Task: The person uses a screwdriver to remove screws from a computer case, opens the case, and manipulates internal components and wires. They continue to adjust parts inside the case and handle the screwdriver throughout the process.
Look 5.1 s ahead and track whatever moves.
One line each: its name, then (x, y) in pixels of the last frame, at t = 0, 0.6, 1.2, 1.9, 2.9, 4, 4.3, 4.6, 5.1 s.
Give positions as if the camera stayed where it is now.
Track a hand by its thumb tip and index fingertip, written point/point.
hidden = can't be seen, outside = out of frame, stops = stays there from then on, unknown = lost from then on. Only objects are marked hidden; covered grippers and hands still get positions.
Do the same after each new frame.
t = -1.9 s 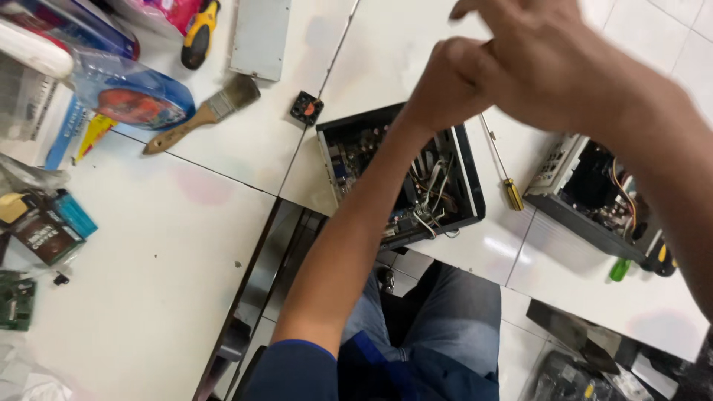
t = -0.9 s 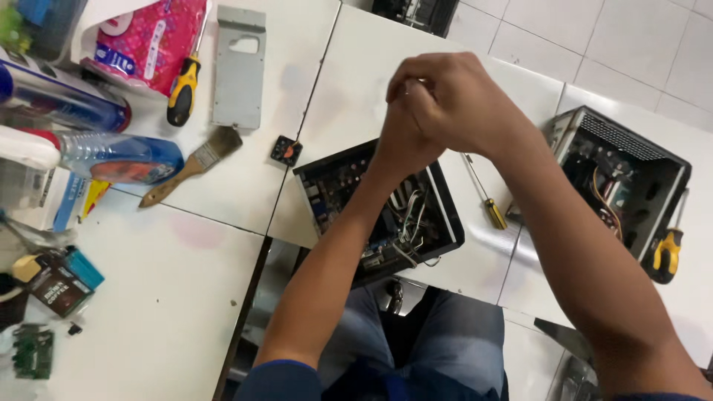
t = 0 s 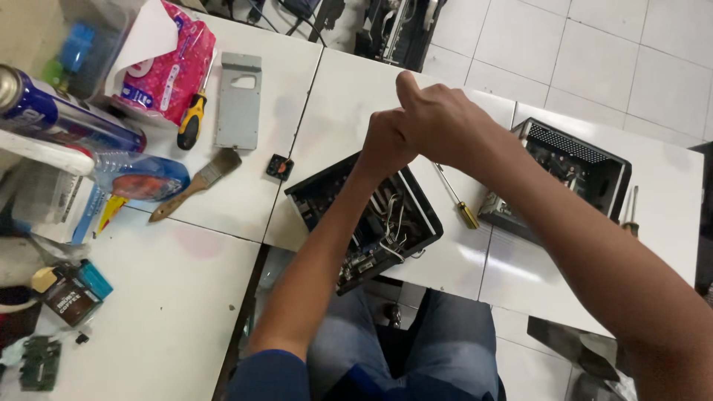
open black computer case with white wires: (365, 221) (368, 223) (373, 213) (377, 218) (379, 219) (372, 217) (375, 209) (366, 209) (364, 210)
long screwdriver with yellow and black handle: hidden (391, 143) (395, 139) (388, 141) (388, 146) (462, 187) (493, 204) (528, 302) (459, 236)
left hand: (415, 133)/(399, 141) (413, 150)/(397, 136) (407, 247)/(372, 182) (396, 238)/(384, 189) (388, 228)/(387, 192) (402, 251)/(378, 190) (399, 253)/(386, 192) (396, 252)/(380, 193) (393, 251)/(383, 195)
right hand: (409, 115)/(416, 110) (391, 123)/(406, 116) (396, 135)/(423, 133) (388, 147)/(407, 149) (417, 140)/(401, 142) (405, 139)/(394, 143) (476, 212)/(477, 191) (525, 309)/(502, 276) (451, 251)/(465, 225)

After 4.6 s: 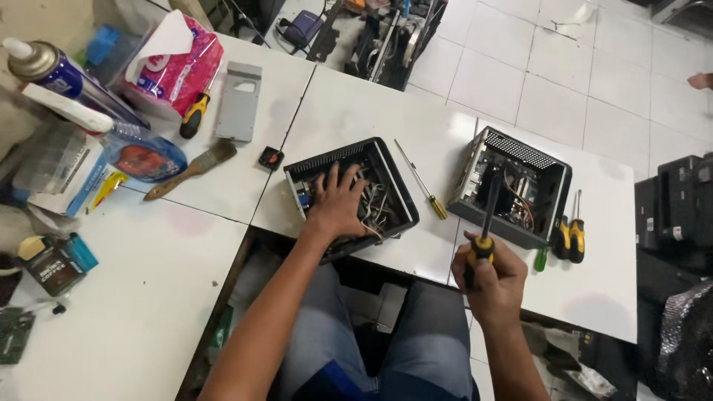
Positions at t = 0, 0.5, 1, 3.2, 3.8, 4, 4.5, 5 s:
long screwdriver with yellow and black handle: (482, 245) (429, 217) (422, 217) (424, 223) stops
screwdriver with yellow and black handle: (563, 232) (563, 232) (563, 232) (483, 149) (408, 161) (412, 168) (418, 164) (406, 149)
right hand: (482, 256)/(464, 233) (425, 235)/(437, 211) (416, 235)/(429, 213) (500, 141)/(501, 142) (393, 162)/(403, 155) (395, 170)/(404, 162) (404, 160)/(412, 158) (394, 145)/(401, 146)

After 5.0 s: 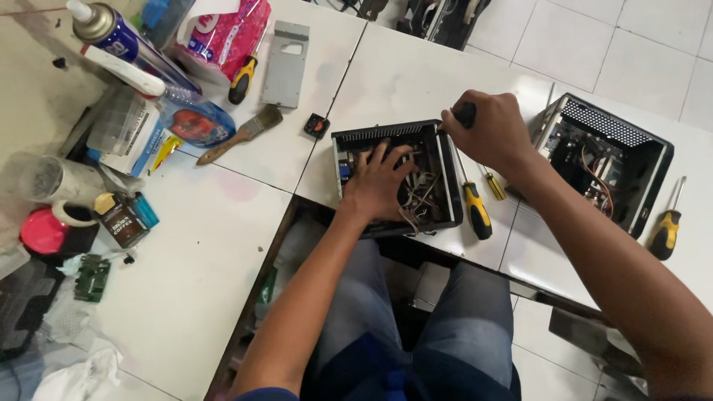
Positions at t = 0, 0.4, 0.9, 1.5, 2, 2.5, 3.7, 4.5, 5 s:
long screwdriver with yellow and black handle: (474, 202) (474, 202) (474, 202) (474, 202) (474, 202) (474, 202) hidden (506, 196) (473, 126)
screwdriver with yellow and black handle: (459, 117) (458, 112) (455, 109) (450, 107) (442, 103) (446, 117) (472, 172) stops
right hand: (446, 112)/(454, 114) (442, 109)/(452, 110) (438, 107)/(449, 108) (437, 108)/(458, 117) (434, 111)/(447, 107) (451, 117)/(456, 118) (467, 187)/(479, 159) (509, 203)/(524, 194) (481, 111)/(503, 105)

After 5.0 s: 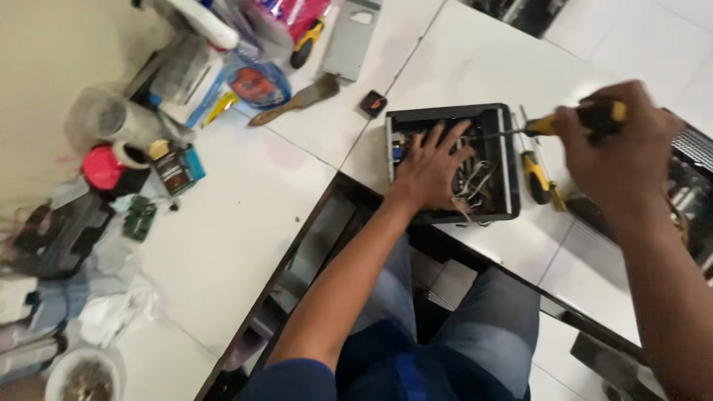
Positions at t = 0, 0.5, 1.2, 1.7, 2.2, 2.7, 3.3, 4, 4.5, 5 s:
open black computer case with white wires: (452, 164) (451, 164) (450, 164) (451, 166) (451, 166) (449, 162) (446, 162) (443, 170) (446, 167) (443, 175)
long screwdriver with yellow and black handle: (548, 125) (530, 98) (527, 91) (525, 89) (520, 84) (531, 90) (557, 222) hidden hidden hidden
left hand: (463, 210)/(473, 152) (472, 213)/(474, 127) (469, 213)/(472, 125) (468, 212)/(469, 129) (466, 211)/(469, 129) (468, 209)/(489, 131) (449, 197)/(454, 145) (449, 190)/(452, 143) (450, 192)/(454, 141) (454, 208)/(465, 135)
right hand: (563, 110)/(591, 106) (525, 87)/(550, 79) (525, 76)/(550, 67) (518, 75)/(545, 66) (510, 74)/(539, 62) (535, 73)/(559, 70) (506, 163)/(516, 147) (503, 187)/(519, 172) (506, 191)/(513, 172) (503, 197)/(511, 180)

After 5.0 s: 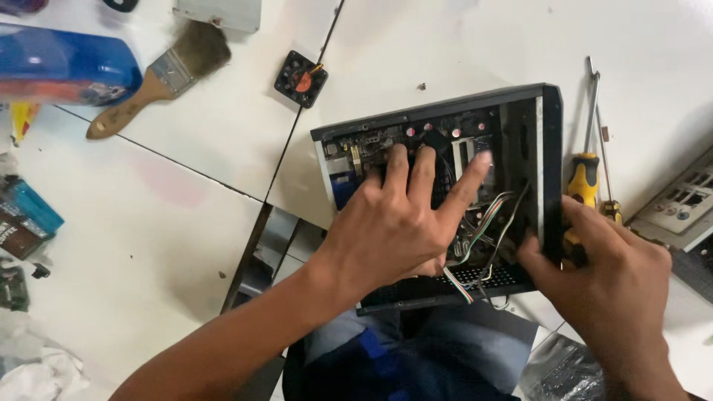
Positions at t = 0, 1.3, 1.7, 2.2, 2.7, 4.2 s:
open black computer case with white wires: (439, 197) (440, 197) (440, 205) (447, 174) (447, 175) (450, 183)
long screwdriver with yellow and black handle: hidden (671, 198) (621, 165) (612, 164) (620, 182) (578, 131)
left hand: (453, 252)/(483, 158) (454, 255)/(465, 151) (478, 187)/(473, 115) (507, 165)/(473, 100) (480, 139)/(467, 101) (481, 147)/(472, 104)
right hand: (532, 232)/(549, 206) outside outside (612, 193)/(630, 156) (631, 204)/(628, 163) (592, 135)/(620, 135)

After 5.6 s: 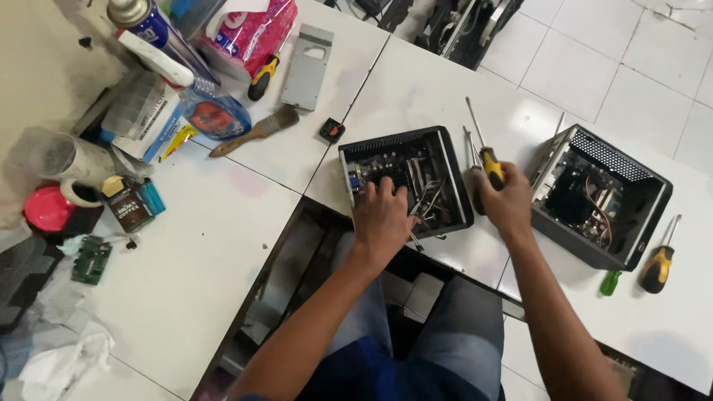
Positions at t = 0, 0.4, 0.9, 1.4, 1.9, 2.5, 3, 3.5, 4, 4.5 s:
long screwdriver with yellow and black handle: (489, 163) (467, 163) (469, 164) (469, 165) (469, 163) (462, 155) stops
left hand: (413, 217)/(400, 193) (408, 215)/(405, 193) (365, 196)/(330, 173) (355, 200)/(323, 174) (362, 199)/(341, 169) (380, 223)/(406, 177) (386, 213)/(423, 179) (378, 212)/(419, 193) (385, 221)/(415, 196) (396, 224)/(416, 194)
right hand: (467, 176)/(484, 168) (446, 173)/(471, 159) (446, 174)/(472, 161) (449, 174)/(473, 162) (446, 175)/(471, 160) (450, 165)/(465, 155) stops

